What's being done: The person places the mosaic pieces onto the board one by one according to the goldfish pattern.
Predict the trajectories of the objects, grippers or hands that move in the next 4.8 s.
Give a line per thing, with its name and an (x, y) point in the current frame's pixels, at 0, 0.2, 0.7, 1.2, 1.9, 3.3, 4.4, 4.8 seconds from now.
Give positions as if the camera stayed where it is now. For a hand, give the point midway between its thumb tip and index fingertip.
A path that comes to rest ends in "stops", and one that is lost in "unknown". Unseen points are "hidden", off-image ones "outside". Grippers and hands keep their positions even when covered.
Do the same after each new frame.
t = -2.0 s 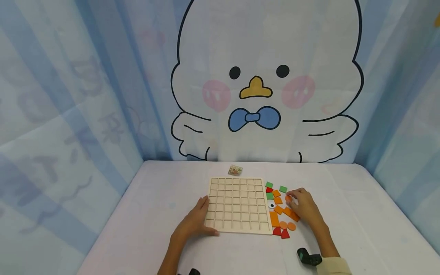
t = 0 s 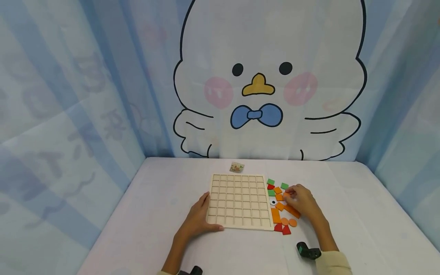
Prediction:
orange round mosaic piece: (289, 192) (285, 191) (261, 189) (239, 190) (222, 190) (215, 188) stops
right hand: (285, 194) (280, 192) (259, 188) (238, 189) (221, 190) (216, 187) stops

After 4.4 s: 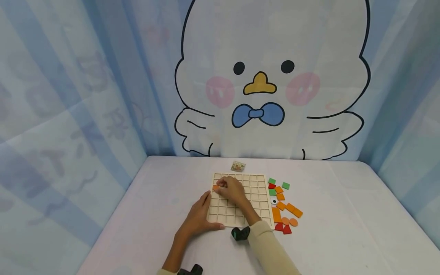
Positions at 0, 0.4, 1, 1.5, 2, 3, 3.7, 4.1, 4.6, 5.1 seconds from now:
orange round mosaic piece: (285, 221) (285, 221) (285, 221) (285, 221) (285, 221) (285, 217) (285, 215) (286, 212) (277, 209) (258, 205)
right hand: (218, 186) (219, 187) (227, 185) (251, 183) (276, 199) (283, 215) (284, 215) (285, 212) (276, 207) (258, 204)

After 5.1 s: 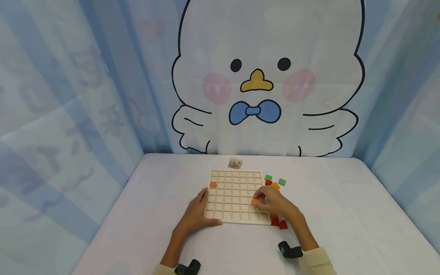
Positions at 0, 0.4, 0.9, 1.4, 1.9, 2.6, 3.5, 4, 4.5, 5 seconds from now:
orange round mosaic piece: (255, 202) (241, 202) (226, 202) (215, 201) (213, 197) stops
right hand: (255, 201) (241, 202) (227, 202) (216, 200) (214, 197) (213, 196) (216, 194) (233, 190) (263, 189) (285, 203)

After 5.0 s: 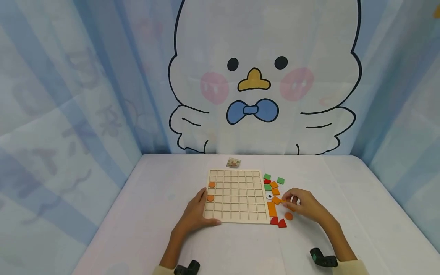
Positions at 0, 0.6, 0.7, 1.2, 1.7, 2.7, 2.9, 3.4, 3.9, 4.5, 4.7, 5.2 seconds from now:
orange round mosaic piece: (289, 216) (289, 216) (289, 216) (288, 216) (288, 213) (265, 208) (259, 208) (242, 208) (228, 208) (220, 206) stops
right hand: (283, 202) (287, 215) (288, 216) (287, 216) (287, 213) (265, 208) (260, 207) (243, 208) (229, 207) (221, 205) stops

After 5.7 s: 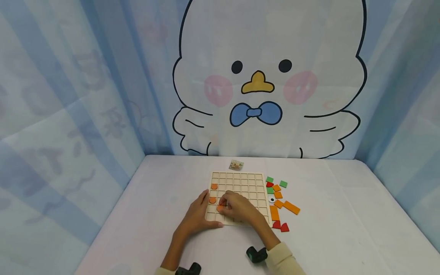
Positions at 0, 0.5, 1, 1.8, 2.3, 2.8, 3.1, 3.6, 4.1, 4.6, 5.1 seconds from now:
right hand: (221, 207) (221, 207) (226, 204) (265, 184) (268, 182) (272, 183) (275, 183) (273, 184) (273, 185) (274, 185) (264, 183)

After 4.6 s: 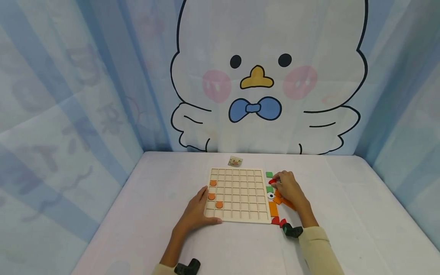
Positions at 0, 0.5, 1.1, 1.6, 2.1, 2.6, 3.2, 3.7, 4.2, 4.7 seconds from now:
red quarter-circle mosaic piece: (272, 181) (263, 180) (240, 182) (230, 184) stops
right hand: (273, 181) (263, 179) (241, 181) (231, 183) (230, 183) (230, 183) (230, 183) (231, 183) (235, 181) (253, 180)

